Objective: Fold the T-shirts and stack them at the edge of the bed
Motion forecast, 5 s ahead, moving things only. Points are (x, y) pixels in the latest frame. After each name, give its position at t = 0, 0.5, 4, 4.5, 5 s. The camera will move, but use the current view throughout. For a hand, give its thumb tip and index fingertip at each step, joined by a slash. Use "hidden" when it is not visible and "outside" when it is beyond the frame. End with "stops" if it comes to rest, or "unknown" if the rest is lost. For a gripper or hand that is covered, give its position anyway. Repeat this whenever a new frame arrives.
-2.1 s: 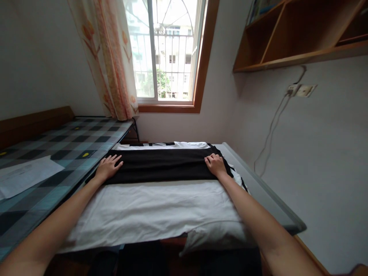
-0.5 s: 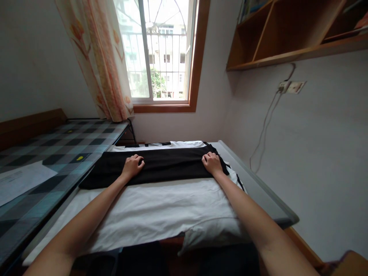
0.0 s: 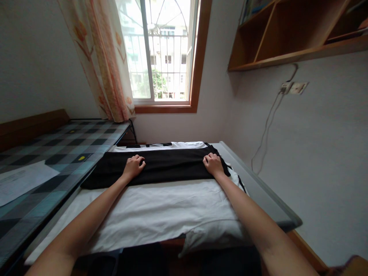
left hand: (144, 162)/(145, 161) (144, 162)/(145, 160) (101, 165)/(107, 156) (103, 167)/(108, 157) (109, 160)/(113, 154)

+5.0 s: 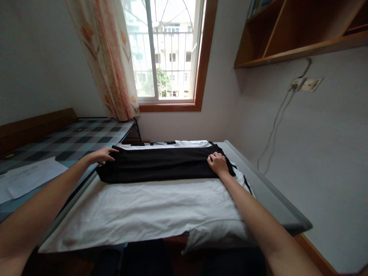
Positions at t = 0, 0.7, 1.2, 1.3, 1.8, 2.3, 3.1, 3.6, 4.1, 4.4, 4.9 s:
black garment: (175, 163) (178, 164) (179, 163) (179, 163) (181, 163) (182, 163) stops
left hand: (115, 157)/(118, 152) (163, 156)/(163, 152) (147, 176)/(152, 171) (151, 177)/(155, 171) (158, 176)/(162, 171) (157, 174)/(160, 172) (159, 177)/(161, 175) (156, 178)/(161, 175) (130, 180)/(139, 174) (131, 179)/(136, 177) (131, 180)/(135, 178)
right hand: (209, 158)/(209, 159) (209, 158)/(209, 158) (208, 157)/(208, 158) (202, 153)/(202, 154) (161, 148)/(164, 148) (159, 149)/(161, 147) (162, 149)/(163, 147) stops

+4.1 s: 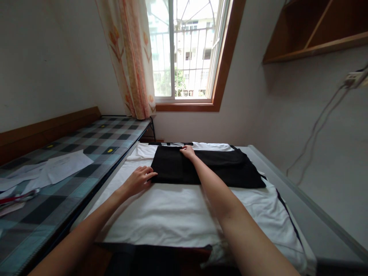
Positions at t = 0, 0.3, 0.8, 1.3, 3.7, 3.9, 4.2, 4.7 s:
left hand: (149, 179)/(158, 175) (149, 178)/(154, 177) (150, 180)/(153, 178) (151, 180)/(154, 178) (165, 145)/(161, 148) (164, 146)/(160, 149) (163, 148)/(160, 149) (167, 148)/(166, 148)
right hand: (181, 151)/(180, 149) (181, 151)/(181, 149) (180, 151)/(180, 149) (180, 149)/(181, 147) (177, 182)/(179, 178) (176, 182)/(178, 180) stops

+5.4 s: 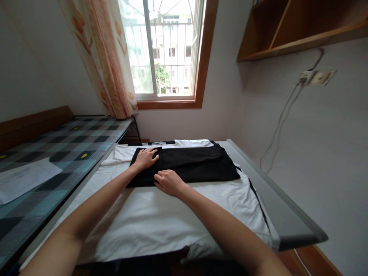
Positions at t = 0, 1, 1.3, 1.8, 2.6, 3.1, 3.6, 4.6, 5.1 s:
left hand: (159, 156)/(158, 150) (141, 149)/(140, 149) (143, 148)/(140, 151) (142, 146)/(138, 148) (140, 154)/(134, 155) (138, 154)/(134, 150) (145, 157)/(139, 153) (153, 152)/(155, 149) (149, 158)/(148, 153)

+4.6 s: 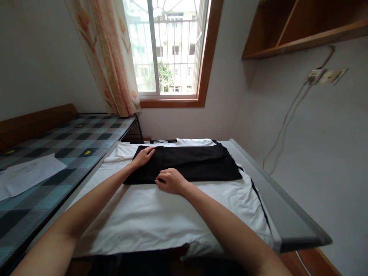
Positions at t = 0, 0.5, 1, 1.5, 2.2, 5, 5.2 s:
left hand: (155, 150)/(157, 147) (151, 156)/(150, 151) (150, 156)/(149, 150) (146, 155)/(145, 152) (147, 159)/(146, 154) (166, 245)/(188, 221) (159, 156)/(161, 152)
right hand: (157, 181)/(160, 183) (157, 180)/(160, 183) (156, 180)/(159, 179) (157, 178)/(161, 181) (176, 159)/(178, 165) (184, 158)/(185, 161) (184, 158)/(185, 161)

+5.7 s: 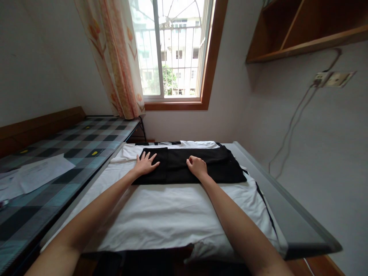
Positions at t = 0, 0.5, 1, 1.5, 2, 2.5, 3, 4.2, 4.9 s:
left hand: (159, 163)/(157, 154) (156, 152)/(158, 149) (147, 150)/(146, 148) (161, 150)/(162, 149) (167, 156)/(166, 152) (154, 156)/(149, 150) (167, 161)/(165, 153) (169, 163)/(171, 155) (167, 163)/(170, 156)
right hand: (188, 160)/(189, 163) (163, 181)/(163, 177) (164, 182)/(162, 181) (163, 183)/(162, 183) (172, 165)/(173, 170) (177, 162)/(178, 168) stops

